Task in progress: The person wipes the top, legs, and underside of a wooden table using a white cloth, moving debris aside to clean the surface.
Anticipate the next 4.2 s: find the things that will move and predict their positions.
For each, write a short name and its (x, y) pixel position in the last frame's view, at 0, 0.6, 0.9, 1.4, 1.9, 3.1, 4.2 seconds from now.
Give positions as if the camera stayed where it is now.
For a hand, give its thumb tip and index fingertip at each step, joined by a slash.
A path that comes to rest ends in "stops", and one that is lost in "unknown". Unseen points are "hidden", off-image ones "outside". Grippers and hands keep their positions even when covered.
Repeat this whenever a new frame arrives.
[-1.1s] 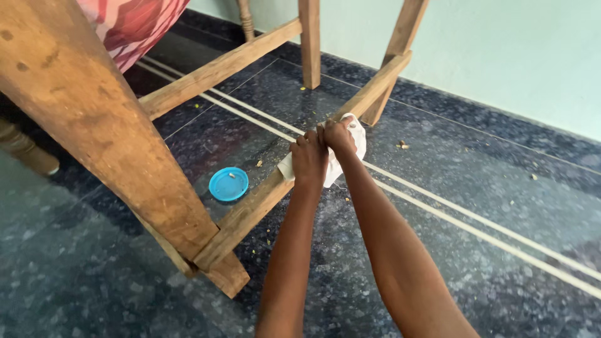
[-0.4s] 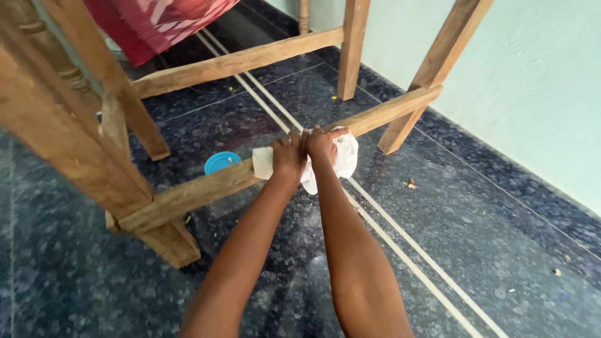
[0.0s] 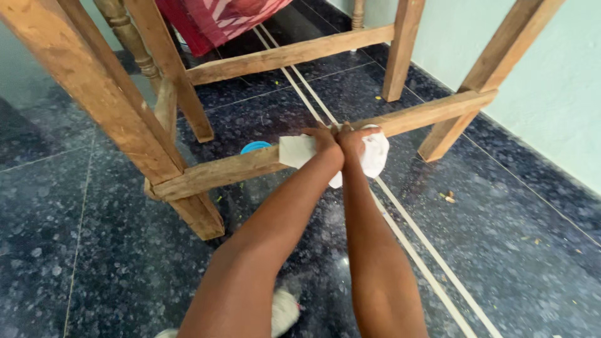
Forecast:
white cloth: (352, 153) (403, 138) (415, 135) (430, 126) (455, 147) (457, 142) (451, 136)
left hand: (318, 159)/(327, 137) (400, 131)/(408, 107) (415, 120)/(422, 99) (441, 125)/(454, 107) (423, 140)/(421, 134) (449, 150)/(443, 130) (426, 128)/(424, 125)
right hand: (340, 127)/(378, 131) (414, 126)/(424, 121) (426, 118)/(438, 112) (449, 130)/(463, 125) (469, 150)/(498, 144) (441, 146)/(456, 139) (444, 137)/(466, 127)

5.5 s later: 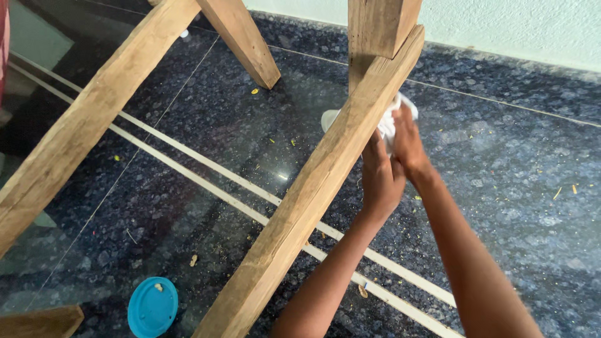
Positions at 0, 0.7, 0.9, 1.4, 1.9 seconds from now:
white cloth: (387, 120) (403, 118) (400, 120) (395, 140) (414, 114)
left hand: (396, 158)/(372, 125) (418, 149)/(379, 113) (401, 147)/(372, 120) (371, 152)/(365, 139) (399, 142)/(394, 115)
right hand: (397, 112)/(398, 100) (400, 136)/(408, 97) (385, 144)/(400, 105) (376, 166)/(386, 141) (395, 154)/(421, 106)

